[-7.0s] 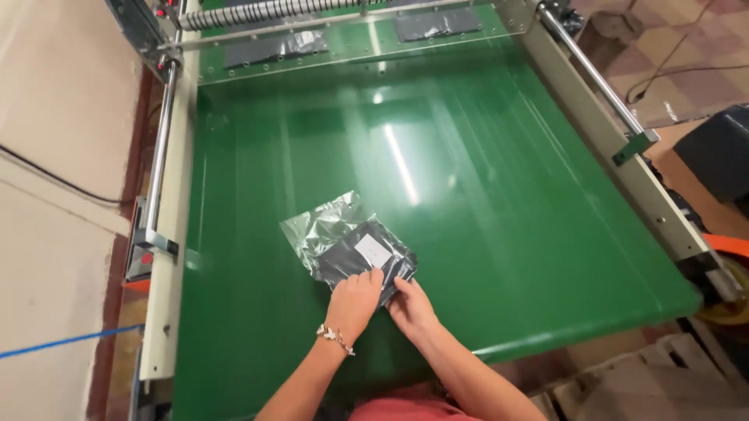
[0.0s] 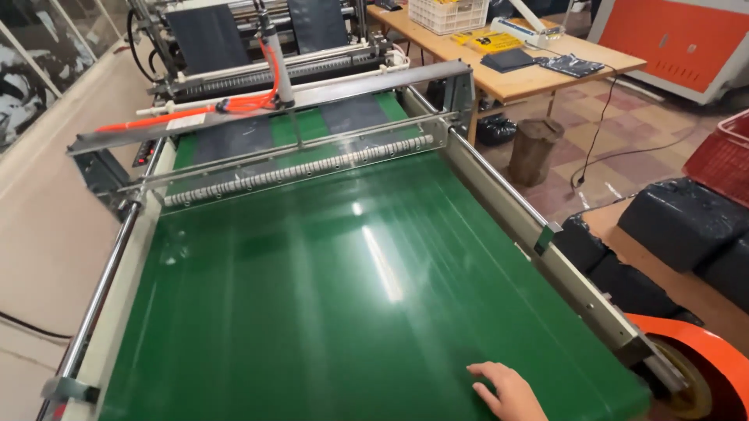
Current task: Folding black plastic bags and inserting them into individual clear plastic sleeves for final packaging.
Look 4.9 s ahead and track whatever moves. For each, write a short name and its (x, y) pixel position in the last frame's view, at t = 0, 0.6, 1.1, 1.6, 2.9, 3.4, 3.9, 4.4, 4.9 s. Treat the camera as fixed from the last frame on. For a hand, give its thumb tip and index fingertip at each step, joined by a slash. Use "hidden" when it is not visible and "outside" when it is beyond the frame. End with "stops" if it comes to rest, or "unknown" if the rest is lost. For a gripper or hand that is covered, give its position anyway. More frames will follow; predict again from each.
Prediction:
black plastic bag: (355, 119) (355, 119) (355, 119) (411, 314) (513, 255) (443, 280) (432, 276) (432, 309) (430, 341)
right hand: (476, 385)/(469, 370) (474, 414)/(470, 399) outside/(505, 405) (533, 352)/(568, 342) (545, 394)/(536, 377) (465, 281)/(469, 283) (450, 285)/(453, 261) (475, 317)/(462, 307) (489, 386)/(491, 376)

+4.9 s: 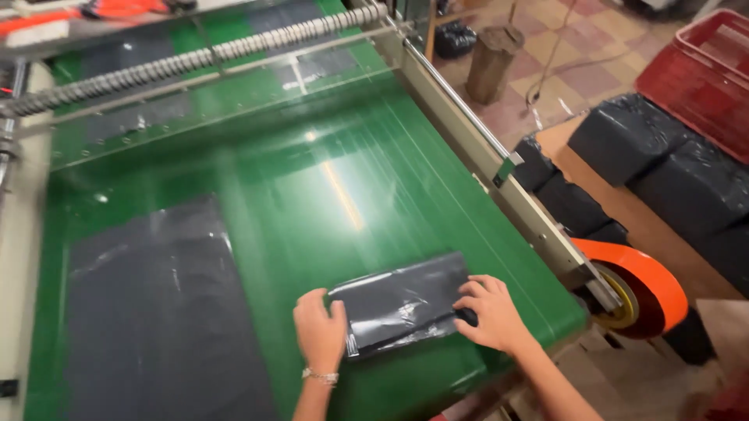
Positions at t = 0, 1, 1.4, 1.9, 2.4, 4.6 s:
black plastic bag: (401, 306) (424, 316) (435, 311) (432, 304) (444, 301) (444, 301)
black plastic bag: (164, 318) (164, 318) (164, 318) (164, 318) (168, 364) (209, 375)
left hand: (334, 303)/(325, 293) (418, 385)/(407, 377) (404, 310)/(385, 318) (365, 350)/(346, 341) outside/(223, 414) outside
right hand: (456, 322)/(457, 311) (406, 369)/(394, 355) (461, 323)/(450, 324) (453, 325)/(453, 315) (218, 417)/(196, 392) outside

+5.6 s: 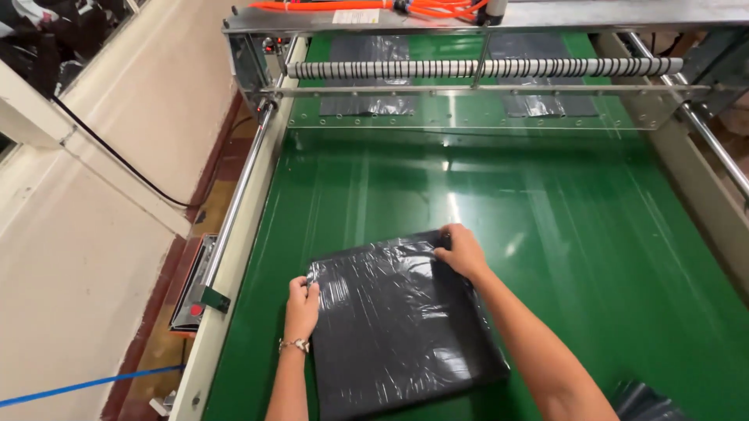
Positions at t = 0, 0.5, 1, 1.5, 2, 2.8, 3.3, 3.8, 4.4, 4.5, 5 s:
black plastic bag: (650, 406) (650, 406) (650, 406) (650, 406) (650, 406) (650, 406) (650, 406) outside outside outside (486, 407)
black plastic bag: (401, 324) (398, 324) (394, 349) (402, 364) (396, 353) (427, 379) (421, 380) (411, 380) (399, 385) stops
left hand: (315, 284)/(307, 279) (400, 329)/(404, 320) (296, 323)/(341, 328) (395, 337)/(384, 311) (379, 412)/(352, 356) (387, 390)/(380, 414) (398, 401)/(387, 404) (407, 391)/(396, 392) outside/(619, 407) (627, 416)/(615, 403) (472, 382)/(455, 359)
right hand: (438, 251)/(441, 231) (425, 266)/(425, 246) (491, 369)/(470, 365) (402, 361)/(402, 326) (460, 355)/(476, 317) outside outside outside outside outside (506, 419)/(501, 381)

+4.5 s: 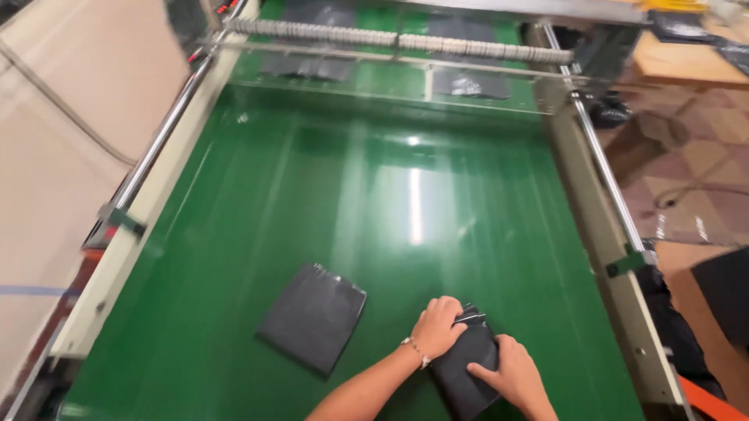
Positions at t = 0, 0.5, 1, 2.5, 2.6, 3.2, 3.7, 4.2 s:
black plastic bag: (468, 363) (351, 320) (323, 315) outside outside outside outside outside
left hand: (466, 327)/(459, 317) (331, 283)/(322, 266) (319, 285)/(298, 280) outside outside outside outside outside
right hand: (471, 368)/(494, 343) (357, 315)/(362, 290) (326, 310)/(332, 274) outside/(219, 408) outside outside outside outside

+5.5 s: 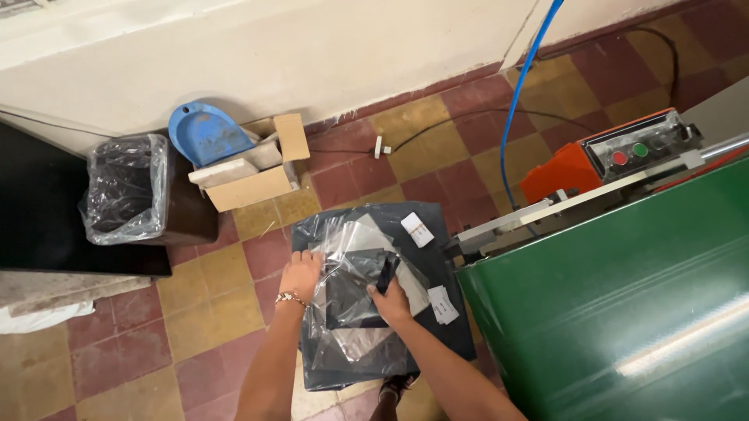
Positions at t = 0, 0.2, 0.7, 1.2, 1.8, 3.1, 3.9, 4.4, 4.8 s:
right hand: (371, 283)/(384, 273) (372, 283)/(384, 276) (372, 282)/(385, 279) (371, 283)/(385, 281) (370, 285)/(383, 281) (371, 285)/(382, 282) (368, 288)/(384, 293) (371, 292)/(384, 282) (370, 284)/(382, 283)

